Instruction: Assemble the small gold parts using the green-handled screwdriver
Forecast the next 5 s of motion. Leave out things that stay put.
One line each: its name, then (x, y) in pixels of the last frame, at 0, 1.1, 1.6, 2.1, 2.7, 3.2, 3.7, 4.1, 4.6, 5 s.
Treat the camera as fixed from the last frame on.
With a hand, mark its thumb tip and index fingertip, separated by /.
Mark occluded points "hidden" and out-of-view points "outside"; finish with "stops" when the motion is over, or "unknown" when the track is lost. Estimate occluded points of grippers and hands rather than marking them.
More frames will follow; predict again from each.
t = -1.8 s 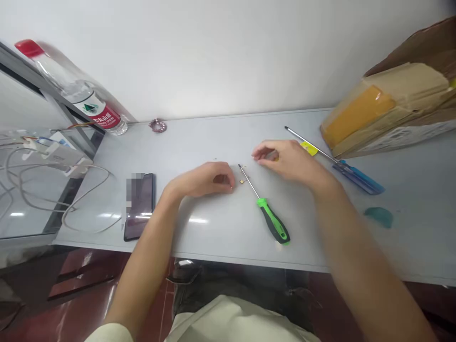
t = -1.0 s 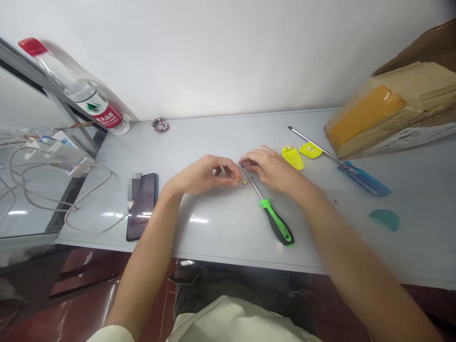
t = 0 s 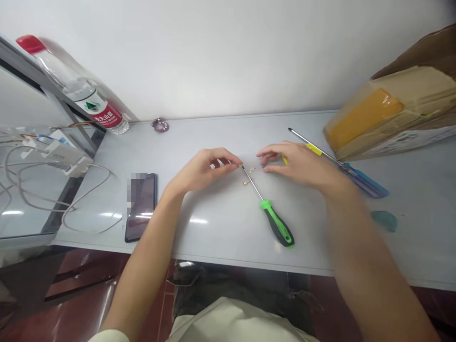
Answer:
green-handled screwdriver: (267, 207) (267, 207) (267, 207) (267, 207) (267, 207) (273, 208) (285, 231) (280, 230) stops
small gold part: (240, 166) (248, 162) (250, 161) (249, 162) (210, 163) (207, 208) (215, 214) (217, 215) (219, 217) (220, 218)
left hand: (239, 167)/(243, 167) (251, 165)/(249, 162) (252, 166)/(249, 163) (252, 167)/(250, 165) (212, 165)/(210, 164) (206, 211)/(206, 209) (215, 217)/(215, 216) (217, 219)/(217, 216) (218, 220)/(218, 217) (220, 221)/(221, 218)
right hand: (267, 167)/(257, 160) (252, 163)/(251, 145) (252, 162)/(250, 145) (252, 161)/(249, 145) (252, 148)/(249, 147) (274, 214)/(281, 212) (283, 236)/(276, 225) (280, 234)/(271, 224) (279, 234)/(271, 225) (280, 240)/(272, 224)

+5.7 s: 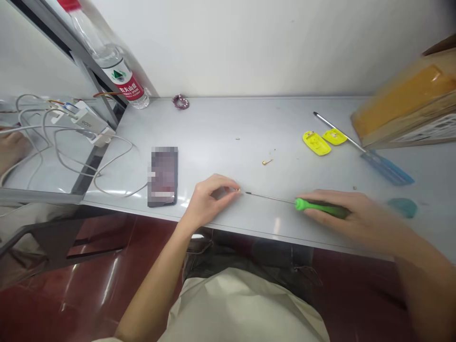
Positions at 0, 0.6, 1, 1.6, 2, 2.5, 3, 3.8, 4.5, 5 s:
green-handled screwdriver: (302, 204) (307, 193) (307, 193) (307, 193) (307, 193) (307, 193) (307, 193) (307, 193) (312, 192) (297, 198)
small gold part: (239, 189) (226, 190) (226, 191) (228, 193) (223, 194) (226, 197) stops
tiny screw: hidden (239, 195) (240, 193) (238, 193) (226, 192) (223, 196) (226, 196) hidden hidden hidden
left hand: (239, 193)/(240, 190) (225, 193)/(227, 190) (225, 195)/(228, 192) (227, 196)/(228, 192) (223, 197)/(226, 193) (225, 200)/(226, 195) stops
right hand: (305, 211)/(294, 202) (255, 205)/(251, 199) (245, 193)/(245, 194) (241, 190)/(242, 195) (230, 193)/(235, 196) (223, 197)/(229, 198) (226, 194)/(231, 196) (228, 196)/(231, 197) (316, 205)/(324, 186) (309, 211)/(295, 197)

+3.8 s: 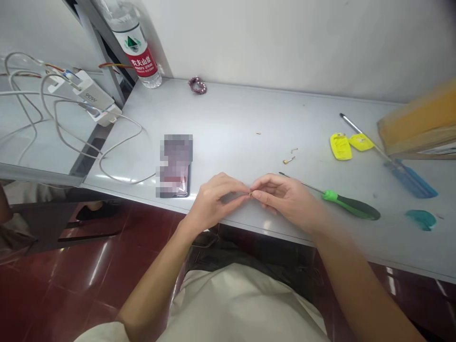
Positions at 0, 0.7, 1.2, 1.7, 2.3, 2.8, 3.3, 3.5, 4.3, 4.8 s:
green-handled screwdriver: (331, 196) (331, 196) (317, 201) (310, 203) (310, 201) (310, 202) (309, 204) stops
right hand: (253, 193)/(251, 193) (337, 209)/(343, 191) (331, 215)/(315, 199) (325, 215)/(307, 199) (322, 215)/(307, 199) (324, 214)/(306, 200) (324, 216)/(306, 201) (324, 216)/(306, 201) (325, 217)/(313, 204) (320, 220)/(315, 204)

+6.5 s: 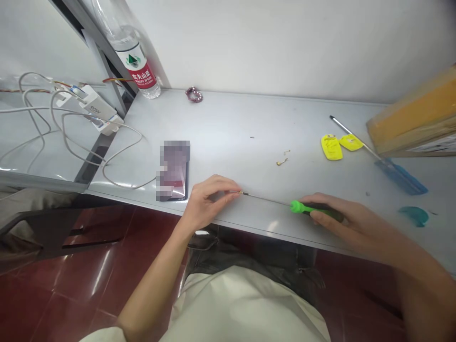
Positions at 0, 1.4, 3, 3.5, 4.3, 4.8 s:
green-handled screwdriver: (298, 207) (323, 206) hidden (351, 214) (355, 189) (359, 186)
small gold part: (241, 192) (268, 186) (289, 189) (290, 188) hidden hidden
left hand: (239, 197)/(243, 192) (265, 188)/(273, 185) (289, 190)/(291, 191) (289, 191)/(293, 188) (291, 188)/(290, 190) (282, 182)/(283, 184)
right hand: (310, 215)/(298, 204) (335, 215)/(323, 203) unknown

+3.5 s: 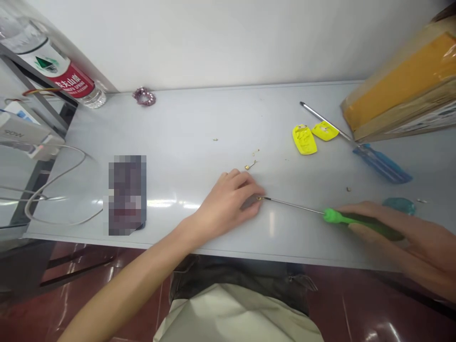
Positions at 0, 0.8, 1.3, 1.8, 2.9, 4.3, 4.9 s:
green-handled screwdriver: (332, 216) (330, 192) (333, 187) stops
small gold part: (261, 198) hidden hidden hidden (238, 191) (240, 189) (236, 194)
left hand: (260, 201)/(265, 197) (261, 199)/(261, 200) (249, 194)/(251, 196) (240, 194)/(241, 197) (235, 193)/(239, 195) (234, 191)/(238, 191) (230, 196)/(236, 194)
right hand: (349, 230)/(335, 212) (329, 198)/(327, 183) (271, 169)/(263, 166) (261, 150)/(265, 158) (261, 189)/(254, 196) (249, 186)/(245, 191) (242, 186)/(238, 192)

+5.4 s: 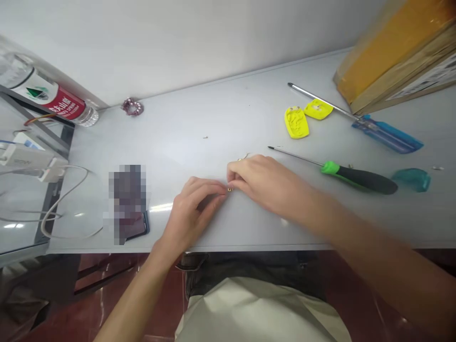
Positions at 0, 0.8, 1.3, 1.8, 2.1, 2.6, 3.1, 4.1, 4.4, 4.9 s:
green-handled screwdriver: (331, 168) (331, 168) (331, 168) (331, 168) (331, 168) (331, 168) (331, 168) (331, 168) (362, 163) (369, 127)
left hand: (222, 196)/(227, 195) (214, 187)/(219, 186) (227, 190)/(233, 186) (226, 192)/(231, 188) (224, 192)/(230, 190) (225, 192)/(232, 188) (226, 191)/(231, 189) (210, 181)/(212, 183) (209, 197)/(211, 195) (206, 202)/(209, 202)

